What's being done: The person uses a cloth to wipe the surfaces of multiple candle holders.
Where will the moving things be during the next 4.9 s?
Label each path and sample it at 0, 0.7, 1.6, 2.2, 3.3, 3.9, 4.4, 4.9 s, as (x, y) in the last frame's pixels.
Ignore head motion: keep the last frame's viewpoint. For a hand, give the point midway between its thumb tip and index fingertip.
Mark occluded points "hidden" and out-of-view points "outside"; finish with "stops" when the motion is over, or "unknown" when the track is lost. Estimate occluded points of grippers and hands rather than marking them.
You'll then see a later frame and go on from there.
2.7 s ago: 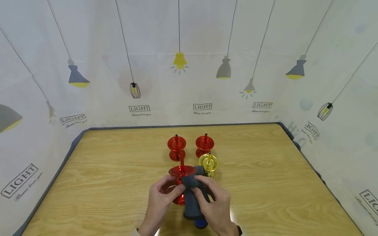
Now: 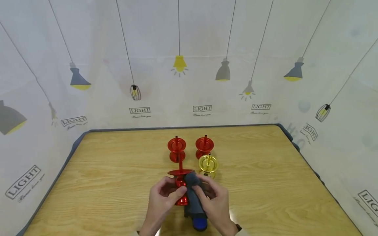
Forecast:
red metallic candle holder: (180, 182) (181, 184) (182, 184) (180, 183) (180, 182) (178, 171) stops
dark gray and blue cloth: (194, 200) (196, 200) (196, 200) (194, 200) (196, 199) (224, 202) (227, 206) (258, 192)
left hand: (184, 180) (182, 178) (182, 178) (183, 179) (183, 177) (180, 166) (182, 166) (177, 171)
right hand: (194, 178) (196, 177) (195, 178) (193, 179) (197, 175) (231, 179) (237, 184) (248, 170)

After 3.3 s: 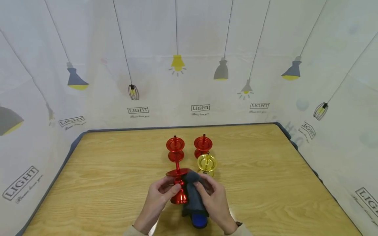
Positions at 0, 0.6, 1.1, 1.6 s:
red metallic candle holder: (178, 182) (176, 170) stops
dark gray and blue cloth: (194, 198) (223, 201) (226, 205) (256, 190)
left hand: (182, 177) (179, 166) (180, 166) (175, 171)
right hand: (195, 175) (230, 178) (235, 182) (246, 169)

